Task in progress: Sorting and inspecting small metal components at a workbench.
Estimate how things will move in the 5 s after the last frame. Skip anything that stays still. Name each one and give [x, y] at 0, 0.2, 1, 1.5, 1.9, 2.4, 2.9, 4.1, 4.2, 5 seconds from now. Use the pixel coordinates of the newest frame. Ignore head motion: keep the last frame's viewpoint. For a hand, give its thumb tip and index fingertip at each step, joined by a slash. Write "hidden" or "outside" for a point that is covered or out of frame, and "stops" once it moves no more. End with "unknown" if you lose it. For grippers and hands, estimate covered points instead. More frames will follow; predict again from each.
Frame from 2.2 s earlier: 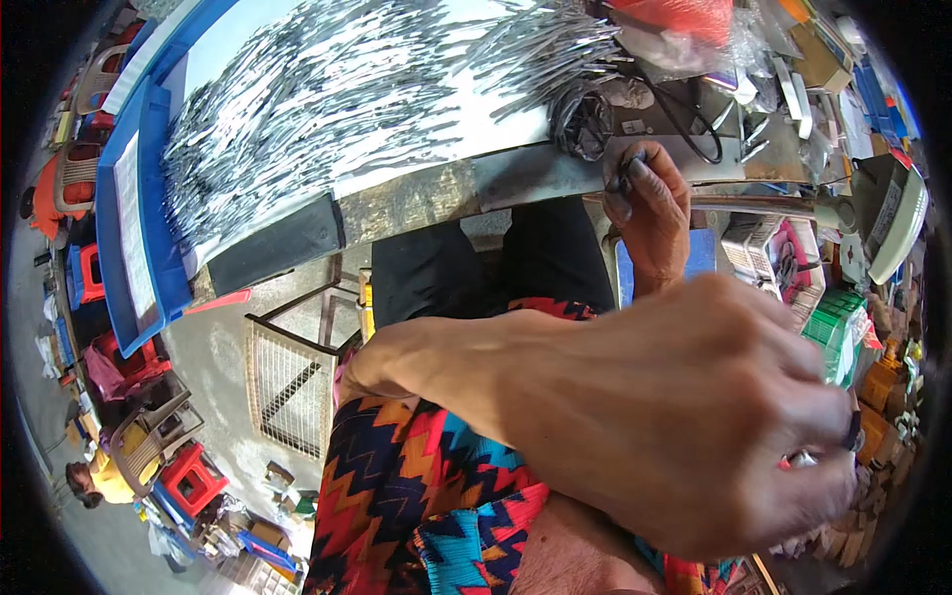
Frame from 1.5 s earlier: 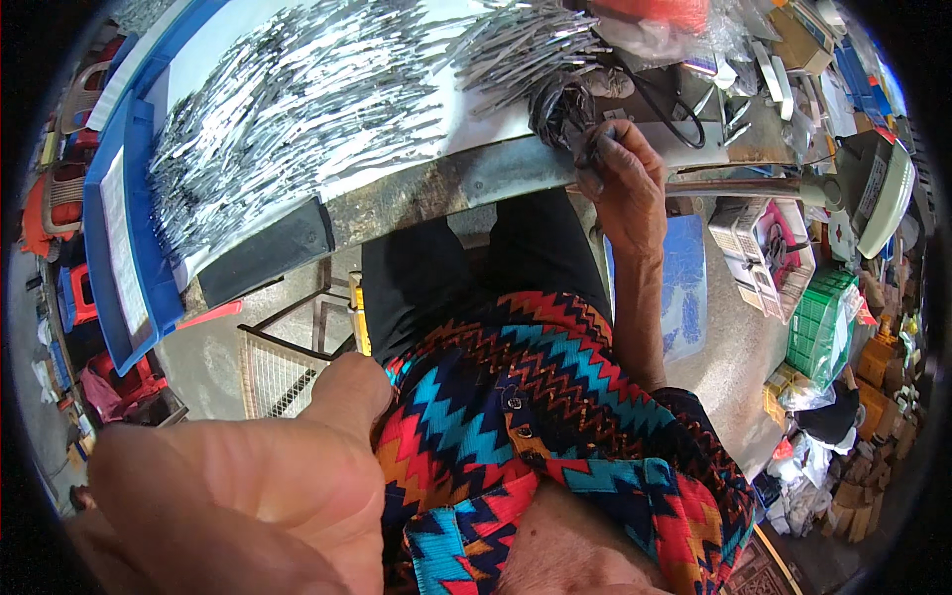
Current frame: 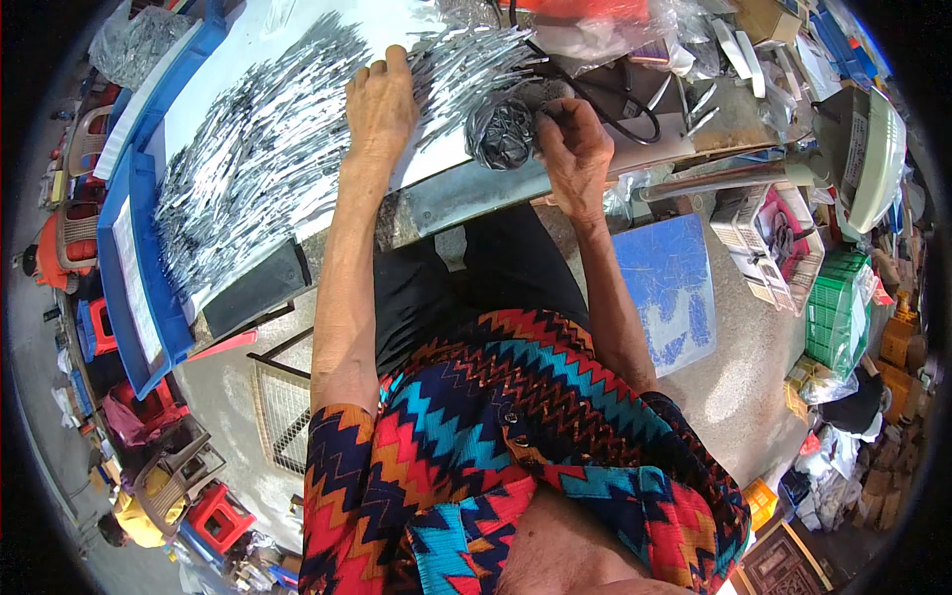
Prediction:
thin silver metal strip: hidden hidden [460, 139] [481, 135] [472, 131] [468, 119] [468, 127] [467, 137] [466, 134] [481, 139]
left hand: [404, 93]/[396, 68] [393, 74]/[396, 44] [453, 148]/[457, 127] [467, 151]/[472, 130] [461, 147]/[462, 126] [454, 139]/[453, 117] [454, 144]/[453, 124] [460, 149]/[460, 134] [457, 147]/[457, 132] [473, 157]/[475, 148]
right hand: [544, 121]/[548, 113] [536, 116]/[543, 106] [527, 124]/[543, 109] [525, 120]/[544, 110] [525, 116]/[542, 103] [524, 113]/[543, 102] [525, 120]/[544, 106] [530, 123]/[544, 112] [532, 122]/[544, 112] [536, 134]/[543, 131]

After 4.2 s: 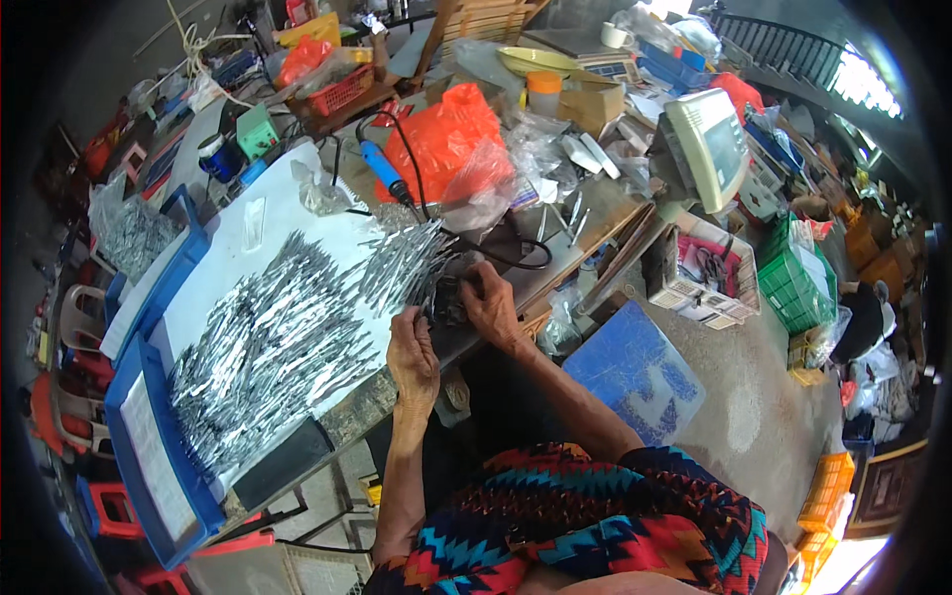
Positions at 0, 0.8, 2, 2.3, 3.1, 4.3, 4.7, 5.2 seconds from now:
thin silver metal strip: [422, 309] [433, 308] [365, 357] [365, 362] [356, 374] [369, 379] [372, 375] [376, 376]
left hand: [419, 321]/[416, 310] [432, 321]/[431, 315] [364, 366]/[366, 361] [365, 373]/[365, 367] [355, 388]/[352, 379] [370, 391]/[365, 384] [375, 390]/[368, 380] [376, 388]/[369, 378]
right hand: [464, 287]/[470, 277] [469, 295]/[474, 291] [383, 325]/[376, 331] [375, 334]/[369, 339] [364, 366]/[357, 352] [373, 355]/[367, 359] [378, 354]/[370, 359] [380, 359]/[374, 362]

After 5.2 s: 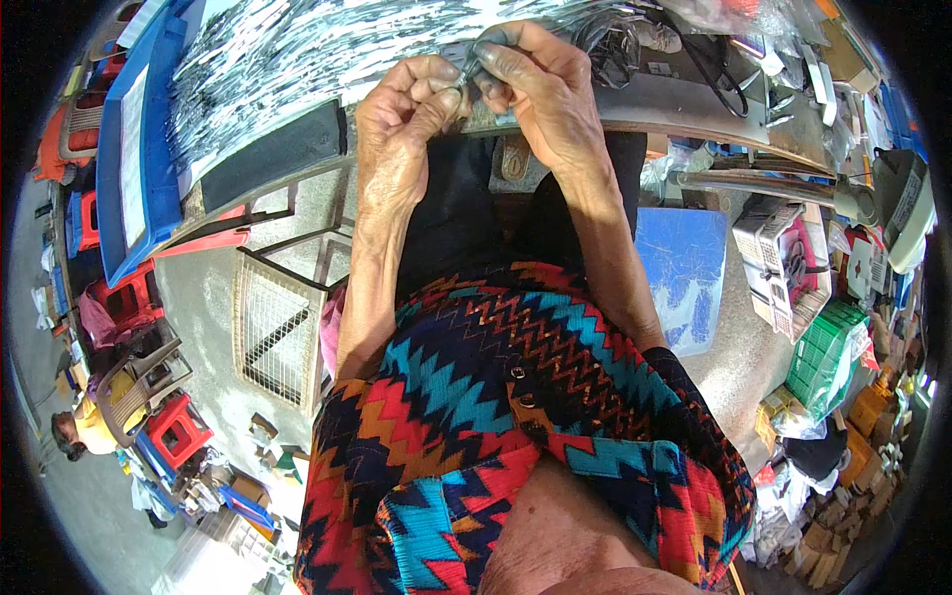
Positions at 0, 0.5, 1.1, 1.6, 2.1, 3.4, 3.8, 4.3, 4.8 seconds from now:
thin silver metal strip: [466, 74] [474, 76] [485, 78] [501, 81] hidden hidden hidden hidden hidden
right hand: [489, 53]/[476, 55] [487, 55]/[479, 63] [503, 65]/[506, 55] [524, 84]/[525, 79] [637, 66]/[638, 53] [608, 55]/[618, 53] [617, 55]/[615, 49] [619, 56]/[614, 50] [640, 47]/[637, 51]

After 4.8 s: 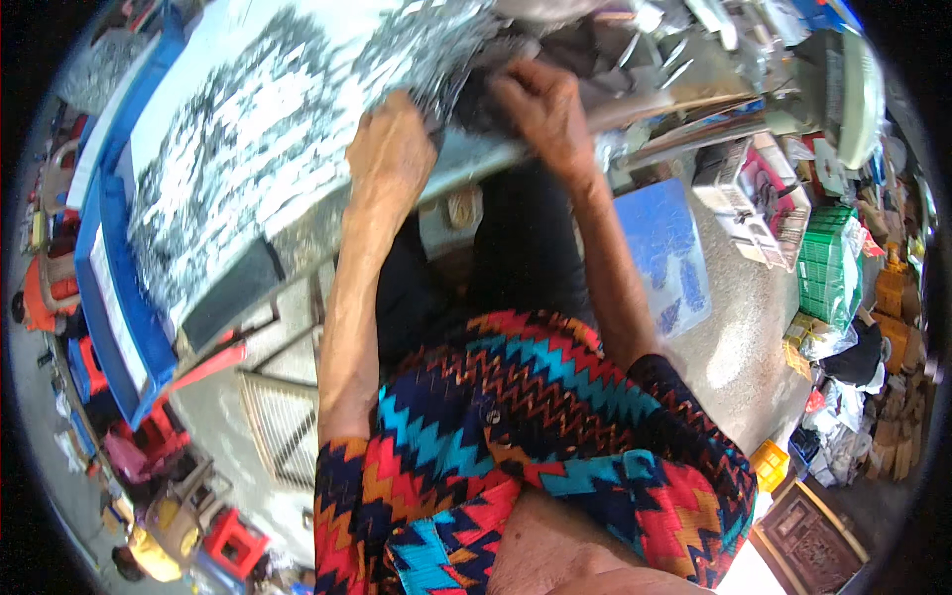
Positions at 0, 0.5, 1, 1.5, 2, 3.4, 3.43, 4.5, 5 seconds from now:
thin silver metal strip: [406, 116] [404, 102] [427, 96] [416, 118] [406, 142] [376, 176] [375, 176] [388, 177] [391, 173]
thin silver metal strip: hidden hidden hidden hidden [432, 151] [404, 177] [404, 177] [412, 188] [417, 184]
left hand: [411, 122]/[396, 119] [409, 124]/[405, 122] [422, 116]/[417, 125] [438, 149]/[445, 134] [420, 170]/[428, 169] [388, 198]/[407, 199] [387, 198]/[407, 199] [403, 203]/[412, 199] [402, 196]/[415, 195]
right hand: [495, 90]/[498, 91] [490, 111]/[497, 101] [465, 149]/[464, 126] [469, 132]/[466, 127] [467, 120]/[452, 121] [424, 127]/[414, 141] [423, 129]/[414, 143] [479, 111]/[482, 98] [467, 110]/[481, 104]

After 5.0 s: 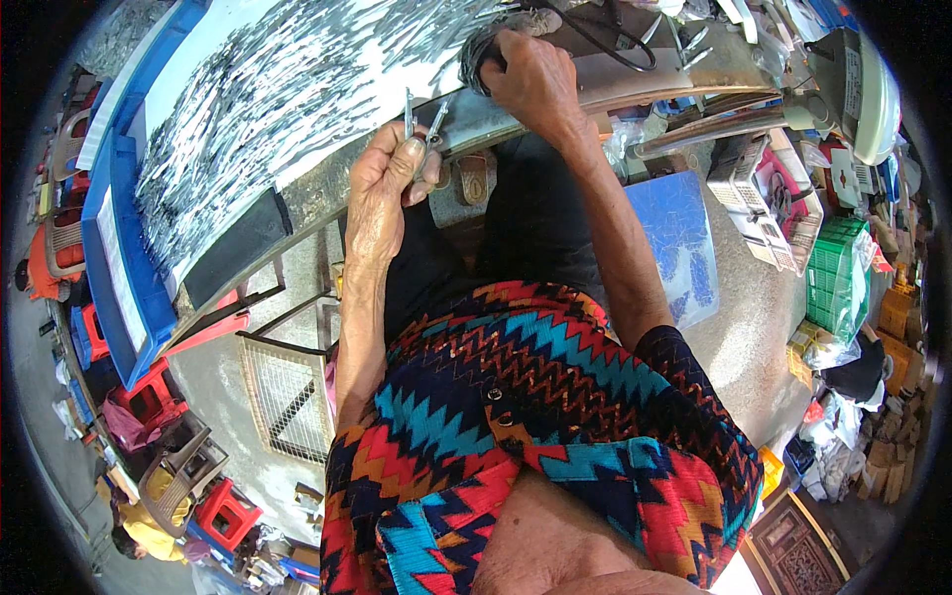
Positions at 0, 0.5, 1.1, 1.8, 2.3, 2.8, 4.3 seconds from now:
thin silver metal strip: [408, 115] [412, 111] [373, 114] [371, 118] [383, 119] [393, 134] hidden
thin silver metal strip: [434, 128] [433, 140] [393, 142] [385, 155] [394, 156] [400, 165] hidden
left hand: [417, 138]/[431, 140] [415, 129]/[430, 133] [375, 135]/[394, 132] [363, 140]/[387, 153] [374, 142]/[401, 150] [382, 148]/[407, 151] [402, 65]/[410, 51]
right hand: [489, 63]/[504, 59] [499, 55]/[493, 51] [417, 97]/[401, 78] [391, 70]/[372, 77] [398, 74]/[378, 86] [399, 106]/[390, 111] [487, 62]/[500, 58]

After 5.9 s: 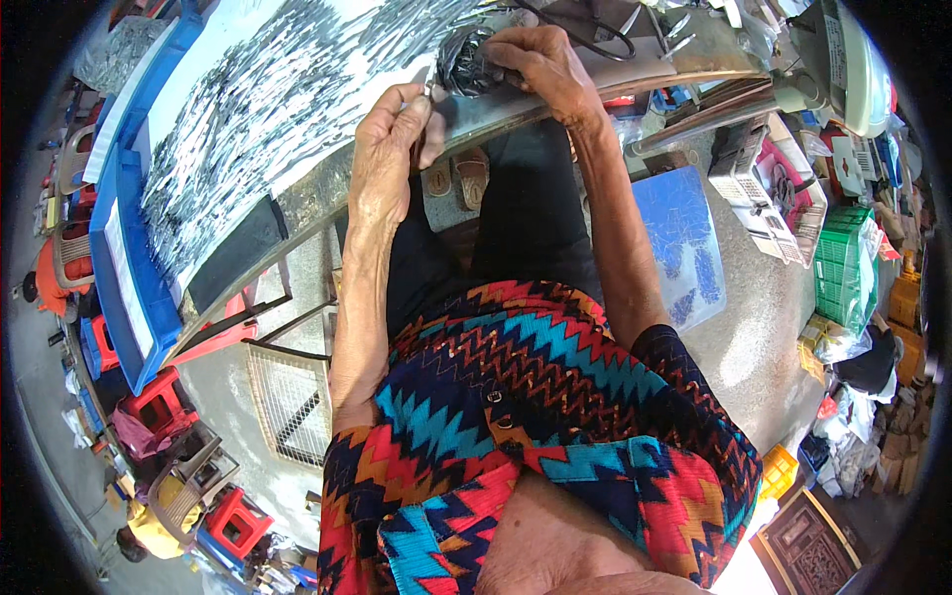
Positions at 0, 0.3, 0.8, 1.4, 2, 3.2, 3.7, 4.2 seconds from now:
thin silver metal strip: [428, 85] [433, 83] [401, 94] [405, 95] [434, 114] [404, 100] [416, 35] hidden
left hand: [426, 101]/[441, 99] [423, 103]/[438, 94] [394, 110]/[408, 100] [395, 118]/[406, 107] [426, 131]/[433, 124] [398, 120]/[406, 111] [418, 50]/[408, 35] [418, 59]/[412, 38]
right hand: [493, 51]/[491, 63] [471, 61]/[462, 56] [433, 61]/[418, 54] [428, 48]/[414, 56] [460, 73]/[450, 78] [494, 76]/[495, 63] [497, 68]/[504, 62] [490, 72]/[487, 67]

